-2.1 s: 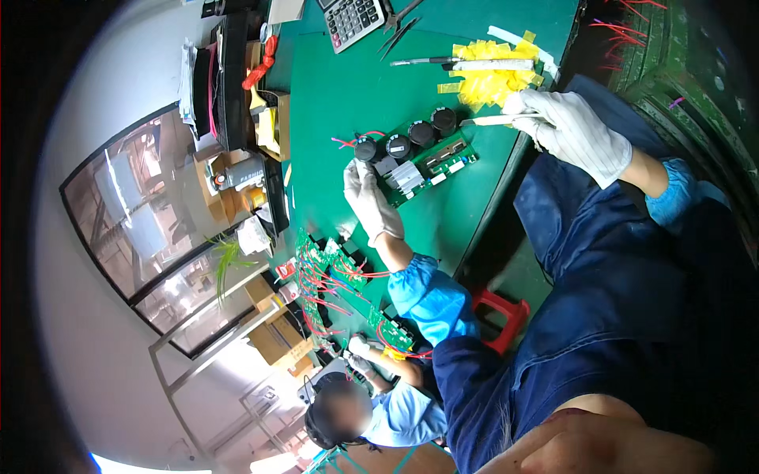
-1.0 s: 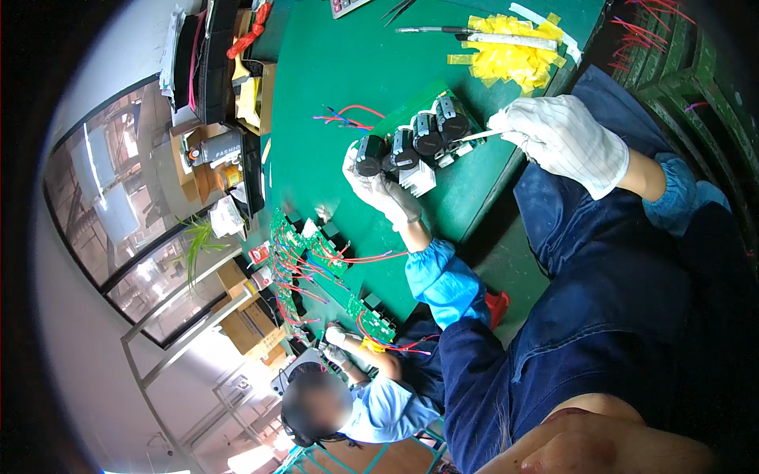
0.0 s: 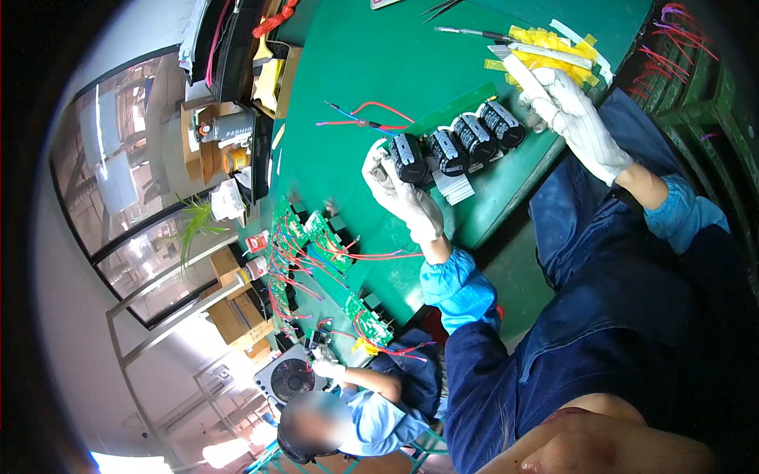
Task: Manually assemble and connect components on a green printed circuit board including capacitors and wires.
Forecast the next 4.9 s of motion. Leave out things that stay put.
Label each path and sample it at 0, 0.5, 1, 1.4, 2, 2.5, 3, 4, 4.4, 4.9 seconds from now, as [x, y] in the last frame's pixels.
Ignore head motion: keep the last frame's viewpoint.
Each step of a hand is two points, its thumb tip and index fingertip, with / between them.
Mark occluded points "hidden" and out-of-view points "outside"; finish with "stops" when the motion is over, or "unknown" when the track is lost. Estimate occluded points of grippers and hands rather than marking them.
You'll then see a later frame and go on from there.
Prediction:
green circuit board with black capacitors and wires: [453, 147] [455, 146] [461, 143] [464, 141] [464, 138] [465, 135] [447, 147] [458, 142] stops
small flat brush with pale handle: [521, 73] [504, 72] [438, 104] [432, 114] [429, 114] [429, 112] [394, 62] [526, 74] [539, 79] [541, 84]
left hand: [399, 162]/[381, 149] [399, 160]/[391, 145] [400, 153]/[393, 139] [399, 146]/[392, 135] [397, 143]/[396, 133] [401, 140]/[397, 130] [380, 163]/[395, 138] [367, 168]/[392, 139] [382, 165]/[386, 137] [388, 164]/[379, 141]
right hand: [552, 84]/[525, 77] [529, 80]/[504, 71] [454, 95]/[433, 91] [443, 105]/[423, 102] [438, 99]/[416, 100] [442, 86]/[410, 105] [408, 59]/[388, 53] [512, 92]/[507, 83] [516, 90]/[504, 82] [517, 91]/[495, 79]

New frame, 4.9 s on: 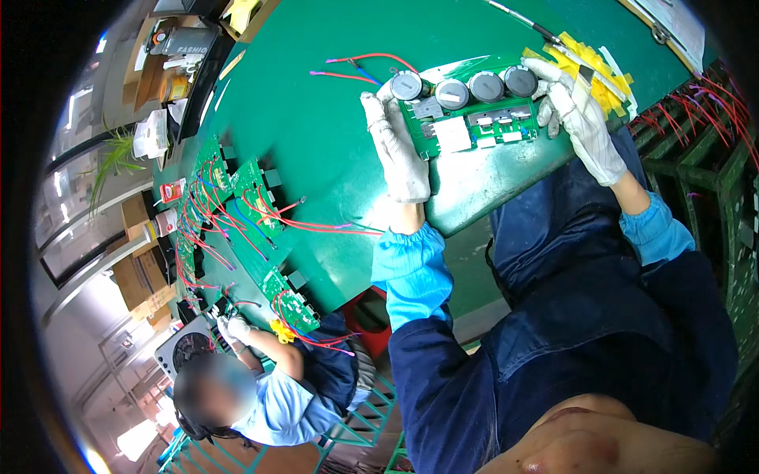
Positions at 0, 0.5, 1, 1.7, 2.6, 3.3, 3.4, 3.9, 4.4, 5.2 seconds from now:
green circuit board with black capacitors and wires: [466, 108] [468, 107] [471, 108] [470, 123] [472, 90] [477, 120] [476, 118] [487, 123] stops
small flat brush with pale handle: [580, 91] [584, 93] [580, 96] hidden [595, 70] [584, 89] [587, 90] [604, 97] [602, 94] [509, 155]
left hand: [373, 112]/[364, 86] [377, 115]/[382, 84] [371, 117]/[391, 88] [379, 118]/[381, 109] [443, 131]/[413, 73] [385, 109]/[396, 95] [385, 112]/[383, 92] [393, 107]/[410, 92] [381, 97]/[432, 81] [415, 99]/[449, 84]
right hand: [557, 86]/[531, 66] [558, 88]/[532, 68] [554, 91]/[531, 69] [546, 97]/[528, 68] [558, 84]/[543, 63] [558, 117]/[543, 74] [561, 113]/[547, 78] [568, 99]/[556, 73] [567, 104]/[559, 73] [519, 131]/[492, 117]

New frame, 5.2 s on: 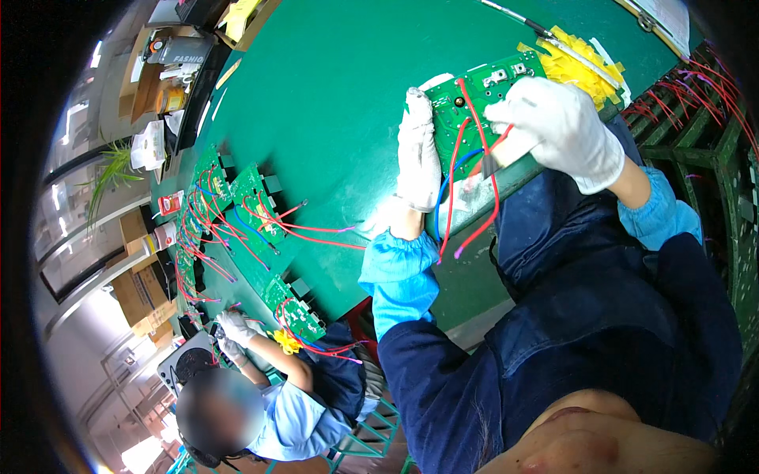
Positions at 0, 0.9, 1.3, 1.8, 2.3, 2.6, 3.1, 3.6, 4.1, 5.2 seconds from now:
small flat brush with pale handle: [512, 147] [473, 47] [446, 0] [571, 81] [553, 116] [552, 119] [550, 120] [554, 124] [553, 123] [525, 144]
left hand: [417, 95]/[449, 81] [403, 109]/[413, 90] [402, 103]/[437, 91] [412, 108]/[432, 89] [409, 127]/[392, 97] [402, 124]/[383, 98] [411, 130]/[404, 102] [412, 129]/[397, 97] [407, 128]/[385, 98] [401, 129]/[383, 100]
right hand: [521, 123]/[494, 110] [396, 98]/[405, 72] [452, 41]/[427, 1] [575, 103]/[573, 82] [565, 130]/[555, 111] [565, 130]/[554, 110] [565, 129]/[553, 106] [565, 133]/[554, 110] [566, 130]/[554, 110] [542, 145]/[524, 129]

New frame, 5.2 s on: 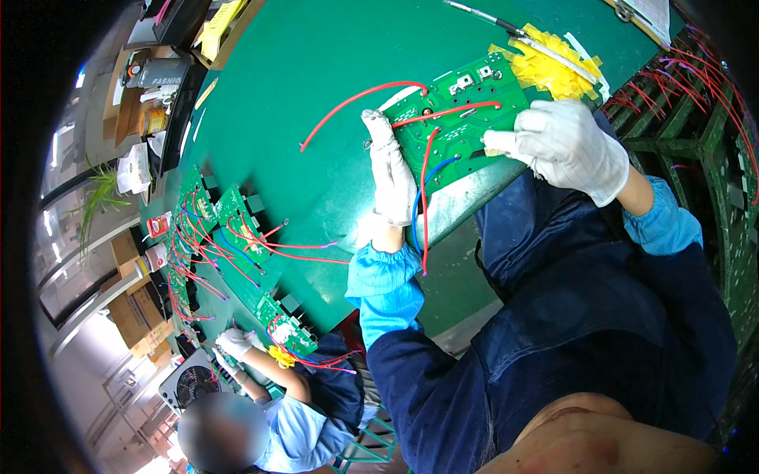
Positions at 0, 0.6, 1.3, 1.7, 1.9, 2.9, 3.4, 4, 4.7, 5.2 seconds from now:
small flat brush with pale handle: [500, 149] [561, 104] [553, 108] [557, 108] [558, 108] [561, 106] [561, 102] [559, 99] [552, 91] [507, 102]
left hand: [377, 141]/[358, 112] [369, 142]/[346, 121] [376, 150]/[350, 122] [377, 155]/[349, 128] [370, 155]/[349, 130] [379, 167]/[352, 133] [378, 167]/[352, 134] [376, 161]/[349, 131] [375, 145]/[341, 131] [335, 115]/[398, 88]
right hand: [519, 148]/[498, 135] [542, 107]/[536, 93] [527, 118]/[518, 100] [526, 121]/[517, 105] [526, 120]/[517, 106] [529, 120]/[521, 102] [530, 117]/[522, 101] [529, 111]/[522, 95] [529, 114]/[519, 89] [490, 114]/[466, 96]

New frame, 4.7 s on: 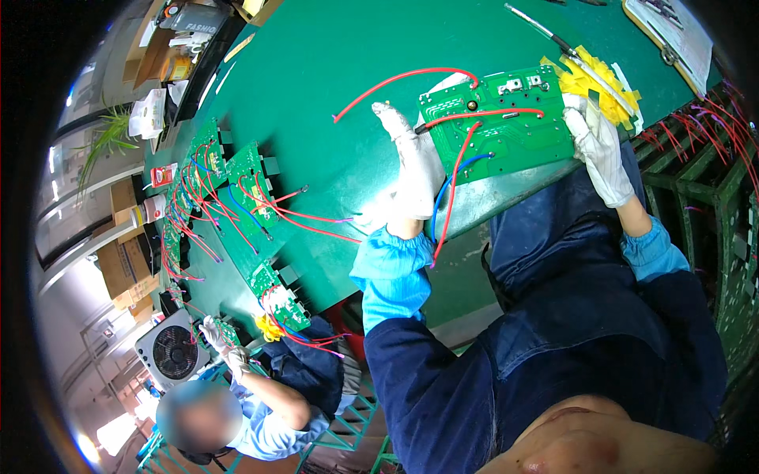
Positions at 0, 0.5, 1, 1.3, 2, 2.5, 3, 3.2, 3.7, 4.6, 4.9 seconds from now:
small flat brush with pale handle: [592, 114] [555, 113] [496, 191] [496, 216] [468, 147] [529, 178] [626, 93] [602, 94] [595, 104] [583, 109] [579, 108]
left hand: [411, 128]/[378, 107] [383, 88]/[448, 76] [413, 88]/[449, 79] [426, 99]/[446, 97] [416, 91]/[448, 89] [412, 89]/[448, 84] [415, 97]/[451, 85] [414, 99]/[443, 89] [412, 104]/[439, 91] [416, 141]/[424, 121] [438, 167]/[426, 147]
right hand: [565, 129]/[561, 104] [536, 121]/[517, 99] [509, 170]/[470, 152] [518, 196]/[479, 192] [492, 161]/[458, 147] [546, 174]/[509, 161] [610, 88]/[593, 63] [588, 98]/[576, 82] [573, 120]/[573, 91] [561, 127]/[561, 102] [561, 126]/[560, 102]

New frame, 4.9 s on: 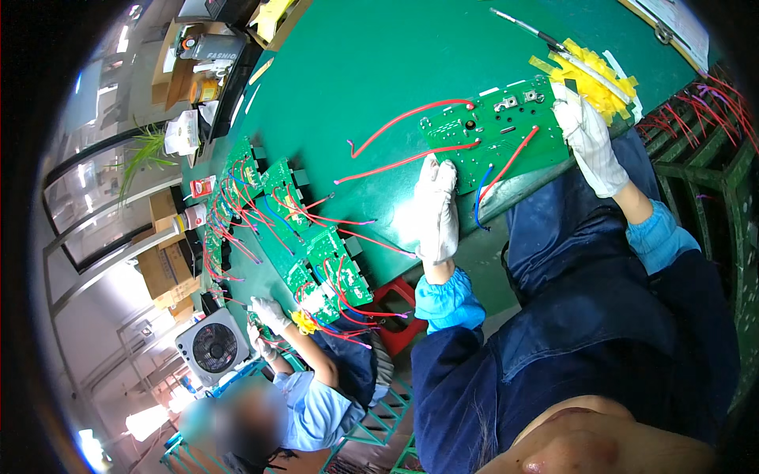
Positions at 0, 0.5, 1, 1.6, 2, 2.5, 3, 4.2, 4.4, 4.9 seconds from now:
green circuit board with black capacitors and wires: [493, 135] [490, 135] [490, 138] [493, 142] [513, 182] [523, 191] [524, 201] stops
small flat brush with pale handle: [573, 102] [568, 101] [571, 106] [577, 118] [598, 137] [606, 133] [608, 130] [604, 178] [604, 180] [608, 169]
left hand: [440, 174]/[431, 156] [458, 169]/[441, 141] [465, 162]/[450, 138] [469, 181]/[433, 154] [466, 205]/[435, 177] [464, 207]/[447, 187] [466, 206]/[452, 188] [469, 214]/[452, 195] unknown
right hand: [558, 122]/[551, 99] [554, 119]/[547, 96] [556, 125]/[547, 103] [553, 128]/[544, 104] [571, 147]/[557, 138] [584, 144]/[569, 144] [584, 142]/[569, 141] [578, 171]/[568, 160] [581, 172]/[570, 163] [582, 155]/[568, 143]

